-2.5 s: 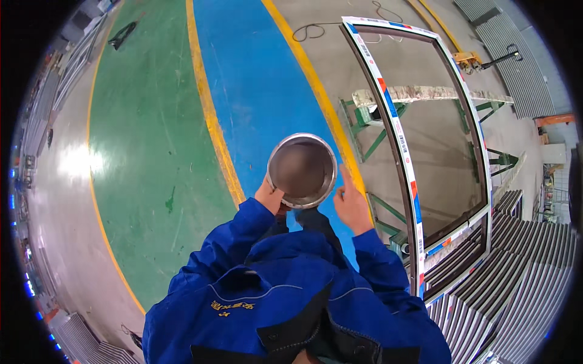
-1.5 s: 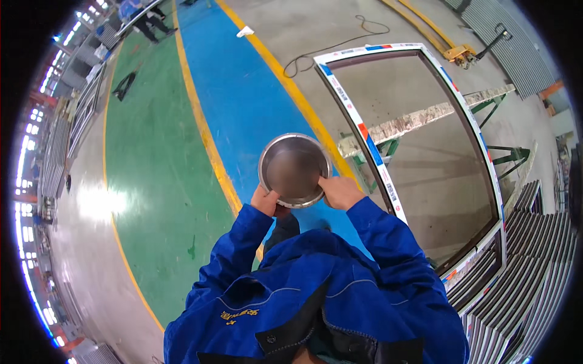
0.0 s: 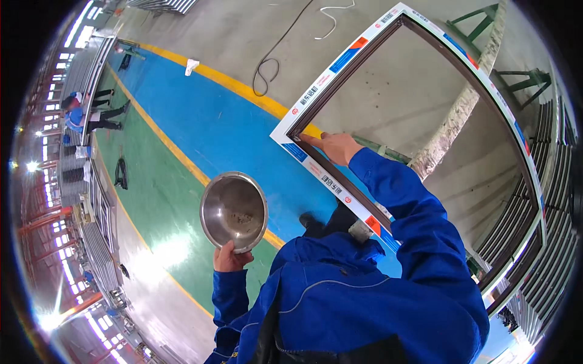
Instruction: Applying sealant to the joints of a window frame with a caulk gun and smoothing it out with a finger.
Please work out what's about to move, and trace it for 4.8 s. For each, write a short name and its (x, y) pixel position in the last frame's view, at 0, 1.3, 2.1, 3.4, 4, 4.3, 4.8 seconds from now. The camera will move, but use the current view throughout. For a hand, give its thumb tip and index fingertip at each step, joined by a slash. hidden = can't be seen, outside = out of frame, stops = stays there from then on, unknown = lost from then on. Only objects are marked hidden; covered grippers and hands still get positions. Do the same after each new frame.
round stainless steel bowl: (234, 213) (234, 212) (238, 212) (228, 177) (229, 146) (238, 120) (240, 80)
left hand: (229, 243)/(237, 236) (232, 240)/(240, 235) (233, 242)/(242, 238) (220, 206)/(231, 205) (214, 169)/(223, 163) (216, 144)/(227, 140) (218, 103)/(228, 102)
right hand: (321, 145)/(301, 136) (312, 143)/(294, 137) (317, 148)/(290, 135) (303, 149)/(280, 134) (271, 156)/(253, 138) (313, 114)/(299, 75) (400, 50)/(409, 30)

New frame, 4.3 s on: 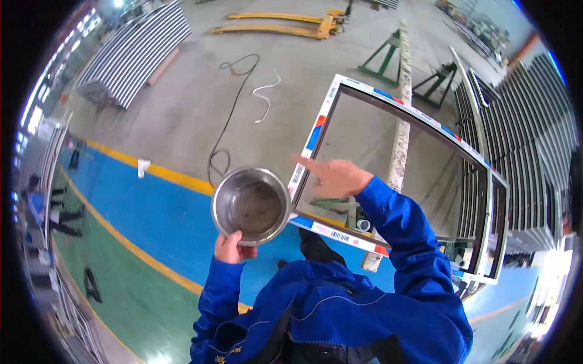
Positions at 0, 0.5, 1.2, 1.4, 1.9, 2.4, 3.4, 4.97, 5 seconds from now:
round stainless steel bowl: (251, 207) (242, 171) (247, 165) (248, 165) (249, 163) (246, 162) (256, 167) (427, 244) (430, 244)
left hand: (237, 232)/(244, 227) (234, 194)/(237, 192) (240, 185)/(244, 187) (241, 183)/(244, 186) (241, 181)/(245, 185) (238, 181)/(243, 185) (245, 185)/(249, 188) (411, 256)/(408, 252) (414, 255)/(412, 252)
right hand: (323, 185)/(303, 158) (345, 115)/(347, 96) (341, 107)/(342, 91) (340, 107)/(341, 91) (337, 107)/(340, 87) (335, 106)/(338, 87) (362, 119)/(355, 108) (448, 270)/(445, 249) (453, 270)/(452, 249)

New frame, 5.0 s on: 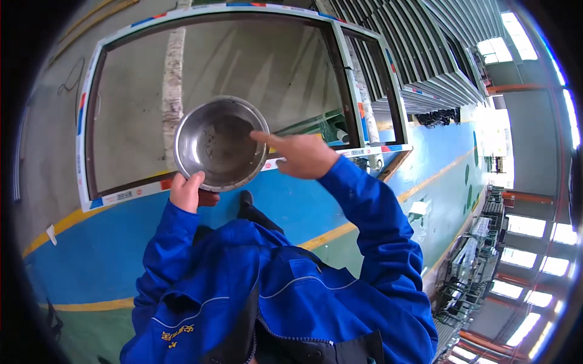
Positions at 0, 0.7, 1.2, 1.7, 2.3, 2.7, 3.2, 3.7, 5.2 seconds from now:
round stainless steel bowl: (221, 144) (234, 115) (241, 116) (241, 122) (239, 127) (240, 127) (240, 129) stops
left hand: (196, 172)/(201, 168) (214, 138)/(215, 136) (227, 135)/(226, 138) (229, 142)/(227, 145) (228, 146)/(225, 149) (230, 146)/(226, 149) (228, 150)/(227, 153) stops
right hand: (284, 161)/(260, 133) (371, 159)/(362, 142) (373, 159)/(359, 150) (370, 151)/(360, 145) (370, 152)/(357, 145) (373, 157)/(358, 150) (368, 153)/(356, 148) (369, 156)/(354, 145) (364, 148)/(355, 149)

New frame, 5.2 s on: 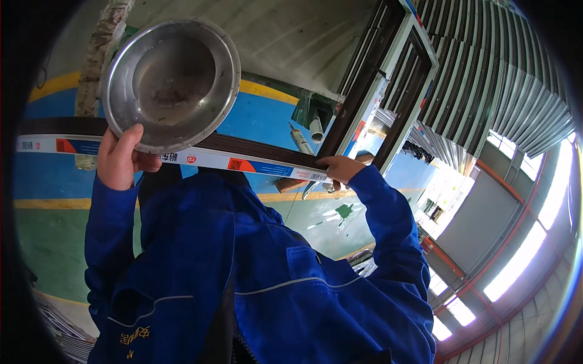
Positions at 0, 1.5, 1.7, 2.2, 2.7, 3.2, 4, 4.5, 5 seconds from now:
round stainless steel bowl: (171, 86) (185, 64) (192, 66) (209, 58) (186, 41) (200, 31) (193, 36) stops
left hand: (137, 122)/(142, 118) (141, 106)/(150, 90) (146, 108)/(158, 88) (150, 93)/(166, 73) (141, 76)/(145, 61) (160, 64)/(162, 54) (155, 69)/(157, 59) (160, 69)/(161, 60) (160, 70)/(160, 62)
right hand: (332, 174)/(321, 163) (306, 123)/(284, 77) (275, 111)/(242, 74) (313, 93)/(332, 40) (363, 11)/(391, 23) (364, 5)/(392, 19) (366, 5)/(396, 18) (366, 1)/(396, 14) (361, 5)/(389, 12)

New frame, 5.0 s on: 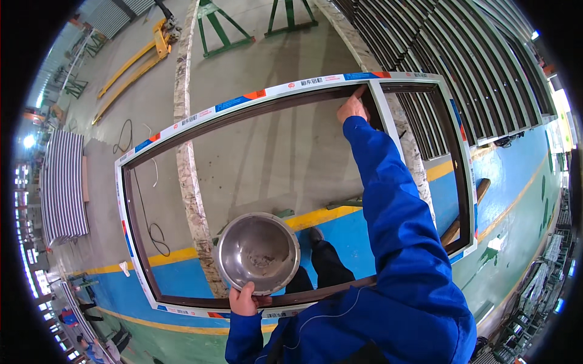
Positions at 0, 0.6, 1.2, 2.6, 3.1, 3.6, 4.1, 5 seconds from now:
round stainless steel bowl: (258, 254) (257, 254) (266, 270) (368, 298) (365, 297) (364, 296) (361, 296) (367, 294)
left hand: (249, 283)/(248, 274) (248, 284)/(249, 274) (254, 297)/(257, 286) (358, 326)/(356, 315) (362, 330)/(357, 319) (362, 327)/(359, 319) (362, 328)/(356, 319) (365, 325)/(365, 319)
right hand: (343, 109)/(363, 89) (343, 106)/(367, 86) (329, 257)/(307, 228) (437, 275)/(433, 255) (423, 281)/(417, 262) (421, 283)/(414, 259) (421, 283)/(413, 259) (420, 284)/(410, 261)

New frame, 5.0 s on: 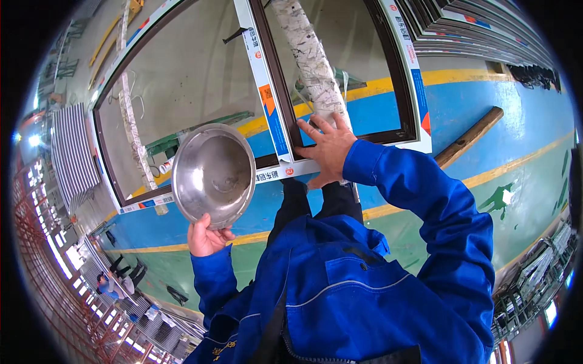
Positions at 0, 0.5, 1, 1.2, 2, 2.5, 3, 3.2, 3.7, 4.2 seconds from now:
round stainless steel bowl: (213, 177) (212, 181) (213, 185) (211, 183) (192, 193) (185, 208) (185, 206) (182, 204) (181, 186) (160, 138)
left hand: (202, 214)/(213, 209) (202, 219)/(213, 214) (203, 223)/(213, 214) (207, 217)/(217, 209) (198, 219)/(204, 209) (193, 230)/(200, 220) (188, 231)/(196, 223) (184, 230)/(188, 219) (178, 212)/(185, 201) (150, 173)/(160, 164)
right hand: (314, 185)/(300, 148) (315, 183)/(304, 152) (313, 180)/(309, 154) (312, 173)/(302, 151) (305, 156)/(315, 146) (314, 141)/(320, 133) (276, 156)/(256, 132) (226, 205)/(192, 192) (221, 190)/(192, 172) (270, 10)/outside

